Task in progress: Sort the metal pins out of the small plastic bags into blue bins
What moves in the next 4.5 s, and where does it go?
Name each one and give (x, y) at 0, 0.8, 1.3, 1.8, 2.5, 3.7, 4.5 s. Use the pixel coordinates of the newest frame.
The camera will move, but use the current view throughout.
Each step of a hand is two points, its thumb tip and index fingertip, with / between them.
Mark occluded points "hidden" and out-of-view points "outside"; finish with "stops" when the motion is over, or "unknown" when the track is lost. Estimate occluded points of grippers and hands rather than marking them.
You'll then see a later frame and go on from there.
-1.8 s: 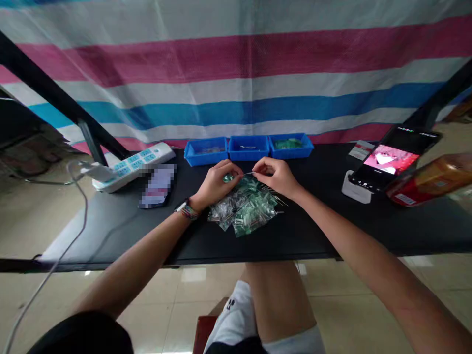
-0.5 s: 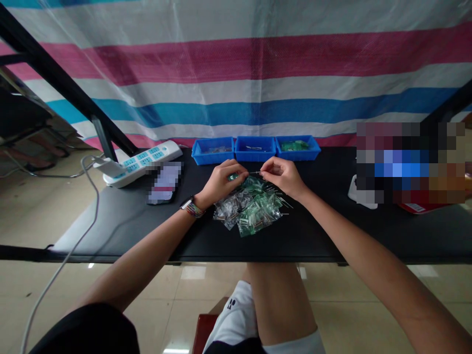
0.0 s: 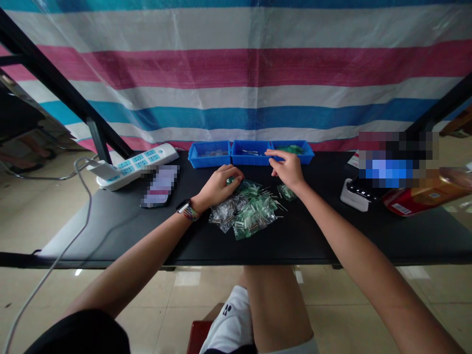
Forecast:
left hand: (242, 177)/(244, 181) (246, 185)/(251, 185) (246, 186)/(251, 186) (245, 184)/(248, 187) (248, 181)/(249, 180) (249, 181)/(247, 181) (246, 175)/(243, 176)
right hand: (270, 158)/(266, 155) (356, 171)/(418, 164) (356, 174)/(420, 168) (276, 190)/(269, 190) (256, 178)/(257, 178) (251, 180)/(249, 178) (251, 174)/(252, 176)

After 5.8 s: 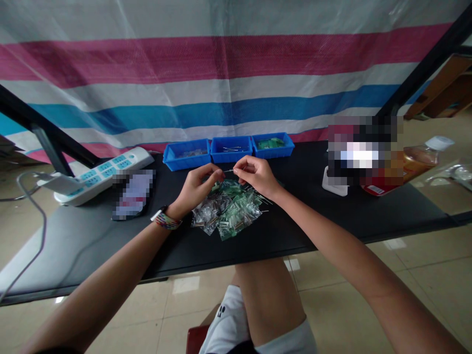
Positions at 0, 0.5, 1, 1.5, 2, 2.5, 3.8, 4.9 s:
thin metal pin: hidden hidden hidden hidden hidden hidden (250, 183) (229, 176)
right hand: (230, 171)/(235, 172) (229, 169)/(235, 172) (232, 177)/(234, 173) (233, 174)/(236, 172) (237, 163)/(242, 163) (253, 164)/(248, 164) (256, 187)/(257, 186) (236, 181)/(237, 178)

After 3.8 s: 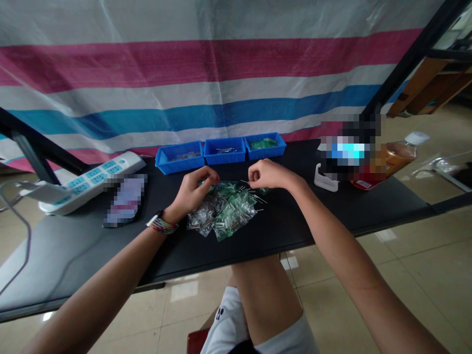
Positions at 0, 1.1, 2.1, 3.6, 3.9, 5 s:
thin metal pin: (245, 182) (224, 176) (225, 173) hidden hidden hidden
right hand: (251, 186)/(253, 185) (231, 181)/(232, 178) (228, 172)/(234, 172) (247, 187)/(242, 187) (246, 188)/(242, 188) (228, 176)/(231, 173)

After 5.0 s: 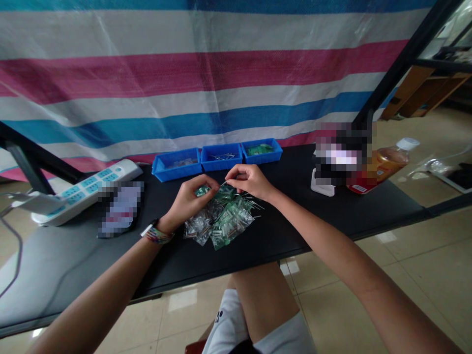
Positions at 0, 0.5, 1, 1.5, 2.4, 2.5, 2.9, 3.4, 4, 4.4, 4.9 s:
left hand: (220, 188)/(217, 190) (214, 181)/(211, 195) (215, 181)/(211, 193) (213, 180)/(211, 194) (209, 178)/(210, 192) (209, 178)/(211, 192) (211, 179)/(212, 193) (218, 185)/(218, 186) (218, 189)/(217, 189) (216, 183)/(212, 189) (216, 184)/(212, 189)
right hand: (224, 184)/(228, 181) (221, 186)/(227, 184) (221, 183)/(227, 181) (225, 186)/(229, 183) (235, 173)/(233, 172) (238, 184)/(236, 183) (245, 192)/(242, 192) (232, 181)/(234, 178) (224, 178)/(227, 177) (222, 186)/(228, 180) (221, 179)/(226, 181)

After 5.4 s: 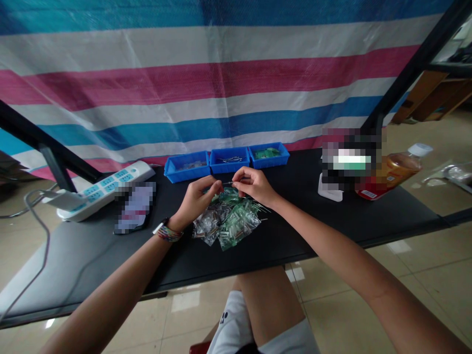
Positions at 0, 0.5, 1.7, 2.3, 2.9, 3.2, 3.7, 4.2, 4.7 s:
thin metal pin: (227, 183) (238, 154) hidden hidden hidden hidden hidden hidden hidden
thin metal pin: hidden hidden (251, 191) (234, 187) (231, 185) (230, 186) (230, 186) (229, 186) (239, 159)
right hand: (229, 185)/(236, 182) (246, 165)/(242, 157) (258, 193)/(257, 192) (239, 189)/(242, 189) (234, 192)/(237, 186) (234, 188)/(237, 185) (230, 184)/(235, 186) (232, 190)/(237, 186) (245, 168)/(242, 162)

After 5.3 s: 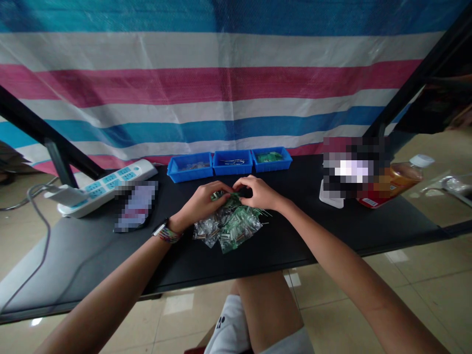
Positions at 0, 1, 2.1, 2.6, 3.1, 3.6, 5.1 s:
small green plastic bag: (232, 198) (233, 181) (267, 157) (269, 157) hidden hidden hidden
small green plastic bag: (270, 200) (270, 200) (270, 200) (270, 200) (265, 192) (231, 189) (236, 181)
left hand: (231, 196)/(233, 195) (225, 186)/(227, 182) (225, 189)/(228, 188) (226, 192)/(229, 192) (228, 192)/(230, 193) (231, 190)/(225, 192) (229, 187)/(227, 183)
right hand: (241, 199)/(233, 193) (240, 176)/(236, 173) (267, 164)/(269, 161) (260, 179)/(257, 177) (262, 188)/(264, 184) (232, 191)/(237, 185) (233, 185)/(236, 182)

